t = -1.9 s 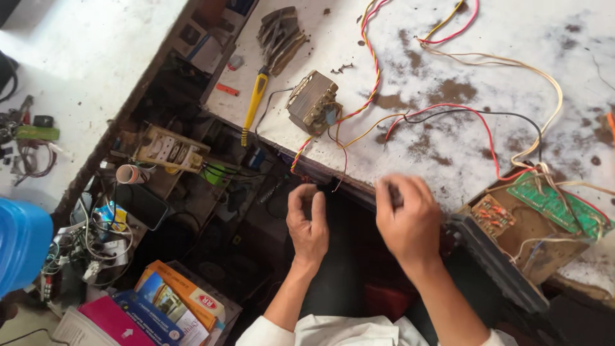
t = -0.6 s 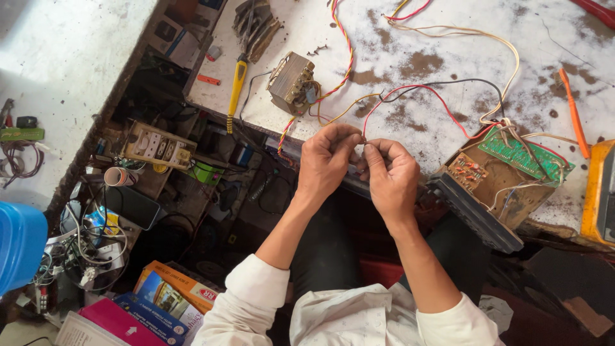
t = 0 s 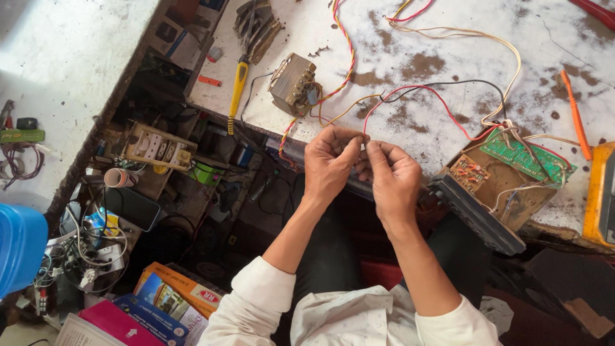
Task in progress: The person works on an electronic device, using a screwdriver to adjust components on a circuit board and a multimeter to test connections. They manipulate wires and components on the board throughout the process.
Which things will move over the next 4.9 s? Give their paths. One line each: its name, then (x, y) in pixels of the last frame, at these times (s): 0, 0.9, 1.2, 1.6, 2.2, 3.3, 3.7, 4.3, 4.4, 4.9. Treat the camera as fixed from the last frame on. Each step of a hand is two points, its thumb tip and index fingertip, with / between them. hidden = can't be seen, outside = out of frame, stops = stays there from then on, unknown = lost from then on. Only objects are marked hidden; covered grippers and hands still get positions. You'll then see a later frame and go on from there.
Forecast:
red wire: (410, 86) (413, 90) (412, 87) (409, 87) (414, 90) (408, 100) stops
thin dark red wire: (323, 121) (327, 121) (326, 119) (323, 119) hidden (334, 140) stops
left hand: (358, 138)/(360, 138) (361, 143)/(363, 138) (359, 141)/(363, 136) (357, 140)/(359, 135) (360, 142)/(362, 137) (340, 153)/(335, 130) (347, 244)/(316, 211) (371, 253)/(361, 245) (359, 235)/(355, 227) (321, 227)/(303, 226)
right hand: (371, 144)/(364, 146) (376, 138)/(373, 145) (389, 134)/(378, 145) (372, 156)/(368, 141) (370, 143)/(365, 152) (388, 221)/(387, 212) (450, 274)/(495, 256) (436, 273)/(436, 266) (453, 267)/(449, 255) (450, 270)/(487, 272)

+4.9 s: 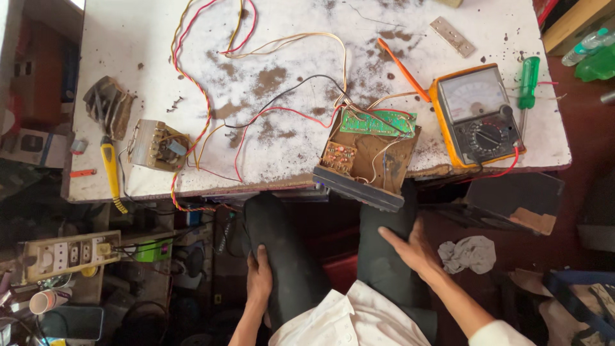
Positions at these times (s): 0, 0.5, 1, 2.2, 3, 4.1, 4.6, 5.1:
green-handled screwdriver: (527, 99) (527, 99) (527, 99) (527, 99) (538, 107) (473, 174) (449, 159) (434, 161)
left hand: (262, 249)/(252, 254) (287, 231)/(244, 233) (313, 259)/(309, 254) (293, 230)/(269, 206) stops
right hand: (384, 232)/(420, 216) (360, 209)/(364, 189) (354, 237)/(354, 227) (543, 118)/(549, 118) (540, 126)/(543, 129) (435, 147)/(439, 140) (413, 133)/(418, 127) (404, 135)/(408, 127)

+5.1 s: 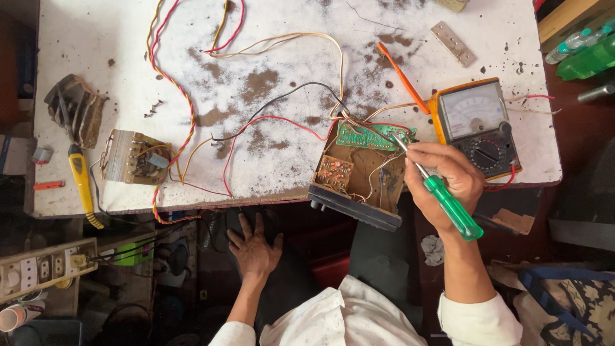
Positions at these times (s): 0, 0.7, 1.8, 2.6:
green-handled screwdriver: (441, 193) (437, 208) (412, 195) (525, 196)
right hand: (407, 159)/(413, 153) (404, 173)/(408, 170) (386, 161)/(385, 152) (496, 158)/(500, 160)

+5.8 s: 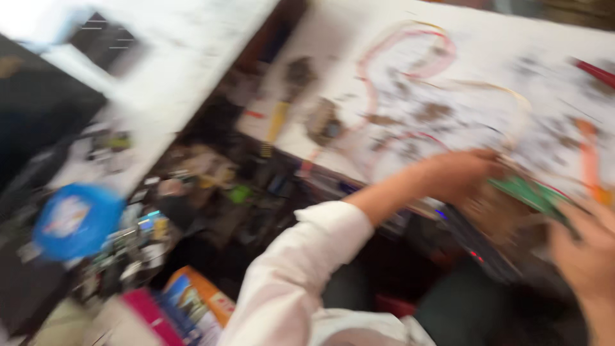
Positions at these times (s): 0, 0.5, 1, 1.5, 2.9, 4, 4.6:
green circuit board: (529, 193) (526, 198) (518, 199) (520, 194) (513, 195) (514, 194) (530, 195)
left hand: (475, 195)/(509, 180) (487, 193)/(510, 176) (486, 189)/(502, 180) (485, 187)/(501, 175) (518, 161)/(503, 162) (499, 169)/(506, 166) (489, 179)/(510, 180)
right hand: (559, 227)/(569, 214) (555, 224)/(558, 212) (550, 223)/(549, 214) (531, 209)/(544, 206) (533, 202)/(537, 198) (544, 197)/(540, 209) (535, 214)/(556, 205)

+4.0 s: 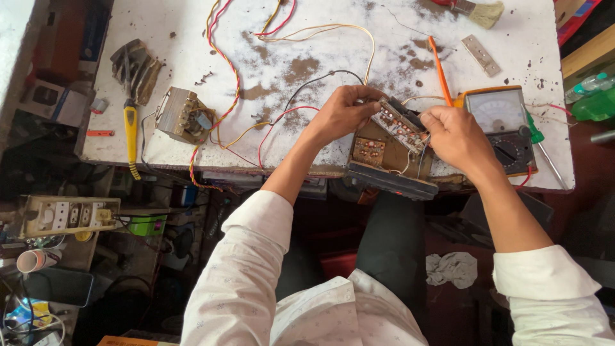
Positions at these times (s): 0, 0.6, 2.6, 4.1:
red wire: (289, 110) (289, 110) (289, 110) (312, 96)
left hand: (380, 105)/(385, 99) (374, 120)/(391, 114) (136, 220)/(139, 216) (246, 159)/(243, 160)
right hand: (423, 116)/(425, 127) (421, 136)/(434, 121) (418, 245)/(416, 239) (270, 159)/(265, 154)

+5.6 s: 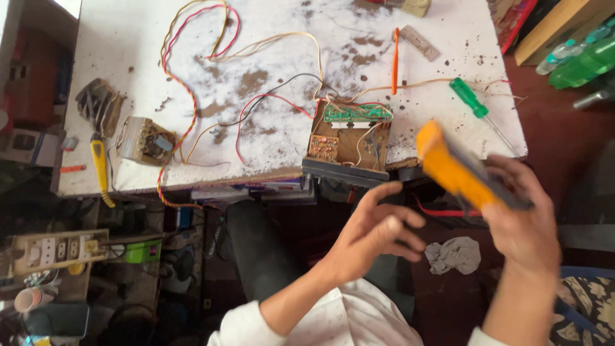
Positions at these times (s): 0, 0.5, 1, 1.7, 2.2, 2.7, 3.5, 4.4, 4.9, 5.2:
yellow analog multimeter: (471, 171) (417, 260) (471, 209) (543, 252) (547, 289) hidden hidden hidden hidden hidden
green circuit board: (357, 114) (357, 114) (357, 114) (357, 114) (357, 114) (357, 114) (357, 114) (357, 114) (372, 102) (373, 100)
open device chassis with black front panel: (348, 146) (348, 146) (348, 146) (348, 146) (348, 146) (348, 146) (354, 154) (371, 127) (377, 134) (375, 135)
left hand: (396, 226)/(401, 190) (386, 235)/(388, 219) (439, 210)/(428, 174) (534, 238)/(532, 213) (432, 272)/(432, 255) (304, 229)/(266, 211) (328, 181)/(317, 151) (346, 135)/(337, 116) (359, 92)/(343, 102) (356, 97)/(344, 103)
right hand: (487, 206)/(493, 159) (479, 285)/(455, 218) (420, 255)/(421, 246) outside/(612, 269) (568, 303)/(549, 295) (542, 246)/(532, 247) (370, 194)/(383, 164) (415, 131)/(407, 109) (383, 102)/(404, 90) (396, 90)/(398, 90)

